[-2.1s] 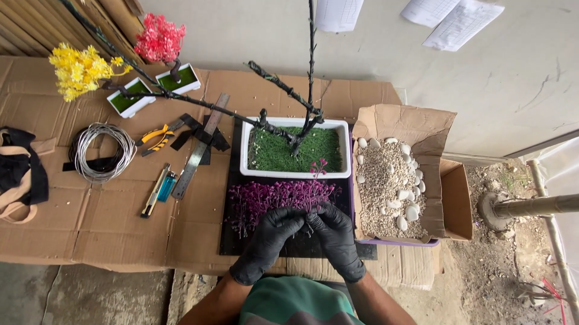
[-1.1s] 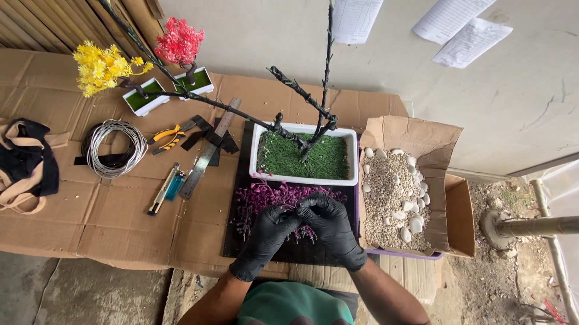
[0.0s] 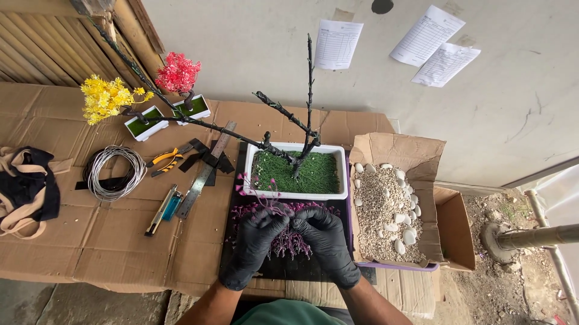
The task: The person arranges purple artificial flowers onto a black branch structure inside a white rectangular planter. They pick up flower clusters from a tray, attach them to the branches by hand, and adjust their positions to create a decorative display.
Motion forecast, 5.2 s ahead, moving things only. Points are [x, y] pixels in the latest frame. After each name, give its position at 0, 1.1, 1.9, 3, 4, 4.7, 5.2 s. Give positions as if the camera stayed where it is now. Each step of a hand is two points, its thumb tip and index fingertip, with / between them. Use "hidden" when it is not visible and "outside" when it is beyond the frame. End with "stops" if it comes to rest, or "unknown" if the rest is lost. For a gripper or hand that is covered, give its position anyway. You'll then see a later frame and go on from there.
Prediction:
purple flower sprig: [261, 193] [210, 74] [233, 47] [206, 59] [213, 54] [222, 50] [229, 45]
left hand: [287, 218]/[290, 214] [243, 92]/[238, 83] [234, 89]/[241, 80] [243, 90]/[240, 81] [247, 92]/[240, 84] [257, 91]/[249, 80] [257, 90]/[250, 80]
right hand: [293, 223]/[296, 217] [299, 134]/[306, 120] [300, 129]/[302, 114] [307, 126]/[306, 118] [310, 125]/[309, 116] [311, 128]/[311, 119] [305, 127]/[306, 117]

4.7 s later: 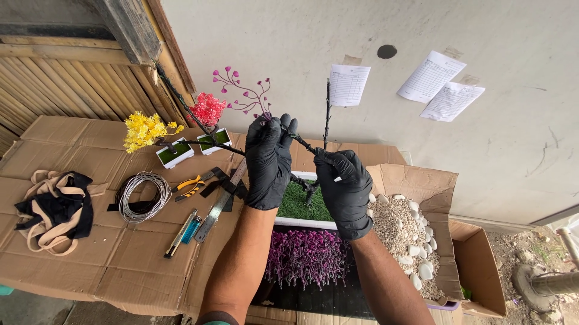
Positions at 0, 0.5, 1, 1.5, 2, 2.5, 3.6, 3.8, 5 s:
black branch structure: [308, 186] [308, 186] [308, 186] [308, 186] [310, 187] [314, 186] [319, 186] [319, 188] [315, 190]
left hand: [273, 126]/[267, 117] [273, 125]/[267, 117] [272, 126]/[264, 117] [266, 187]/[255, 176] [320, 193]/[311, 184] [326, 193]/[318, 191] [327, 189]/[322, 188] [326, 192]/[322, 191] [296, 211]/[288, 196]
right hand: [321, 159]/[320, 151] [315, 158]/[315, 149] [313, 172]/[324, 153] [313, 207]/[321, 192] [306, 198]/[305, 192] [318, 199]/[313, 200] [313, 197]/[309, 199] [314, 192]/[308, 196] [339, 259]/[340, 254]

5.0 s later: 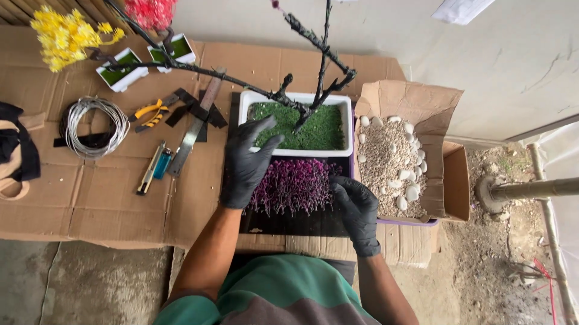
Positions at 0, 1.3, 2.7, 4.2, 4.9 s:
purple flower sprig: hidden [223, 189] [308, 167] outside outside
left hand: [285, 136]/[274, 118] [231, 210]/[227, 210] [322, 158]/[320, 156] [298, 61]/[288, 43] [300, 32]/[292, 20]
right hand: [331, 185]/[333, 179] [273, 217]/[274, 212] [328, 159]/[334, 153] [365, 37]/[362, 53] [311, 15]/[307, 5]

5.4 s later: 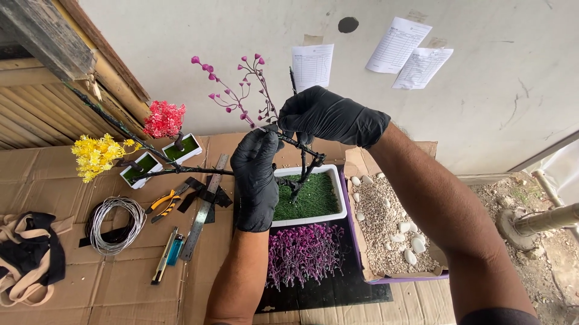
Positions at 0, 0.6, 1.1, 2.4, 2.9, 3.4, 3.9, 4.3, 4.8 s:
purple flower sprig: [260, 88] [255, 89] [256, 91] [272, 67] [266, 60] [290, 69] [279, 73] [264, 85] [265, 95]
right hand: [279, 127]/[272, 120] [278, 128]/[271, 123] [280, 129]/[272, 125] [286, 107]/[288, 102] [292, 112]/[289, 101] [304, 112]/[301, 102] [290, 118]/[290, 111] [282, 122]/[281, 120] [285, 125]/[285, 121]

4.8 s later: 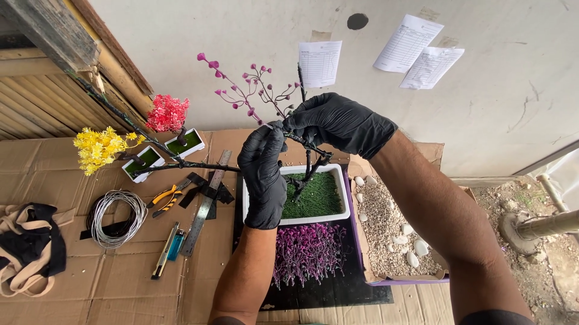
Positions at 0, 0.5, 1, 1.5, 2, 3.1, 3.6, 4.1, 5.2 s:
left hand: [281, 133]/[272, 125] [276, 135]/[275, 127] [275, 137]/[274, 130] [278, 138]/[272, 131] [274, 136]/[272, 131] [248, 209]/[244, 201] [260, 281]/[256, 274] [270, 258]/[264, 255] [252, 272]/[247, 274]
right hand: [290, 122]/[290, 118] [286, 126]/[286, 121] [285, 134]/[284, 124] [286, 135]/[285, 128] [284, 134]/[286, 125] [339, 225]/[341, 225] [283, 290]/[283, 281] [286, 292]/[286, 284] [270, 272]/[277, 257]

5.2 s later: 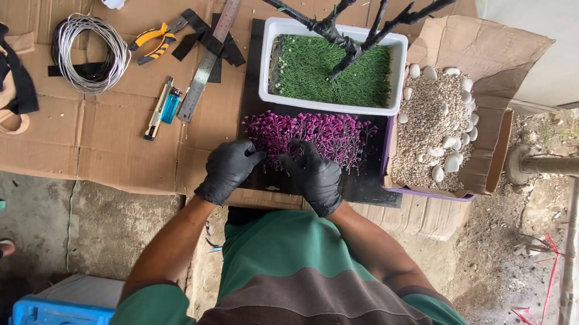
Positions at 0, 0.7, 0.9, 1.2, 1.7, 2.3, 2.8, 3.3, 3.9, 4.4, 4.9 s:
purple flower sprig: [288, 144] [302, 131] [299, 132] [298, 145] [285, 120] [276, 117] [272, 124] [274, 129] [283, 89] outside outside
left hand: [263, 153]/[257, 154] [259, 152]/[253, 144] [291, 161]/[288, 148] [301, 161]/[299, 152] [278, 139]/[277, 133] [282, 137]/[280, 132] [294, 148]/[286, 140] [299, 163]/[290, 142] [332, 117]/[320, 99] [363, 3]/outside outside
right hand: [284, 157]/[294, 143] [313, 135]/[316, 149] [312, 134]/[317, 149] [306, 138]/[311, 149] [294, 154]/[298, 140] [309, 158]/[316, 149] [303, 158]/[309, 151] [318, 150]/[324, 148] [351, 114]/[359, 114] outside outside

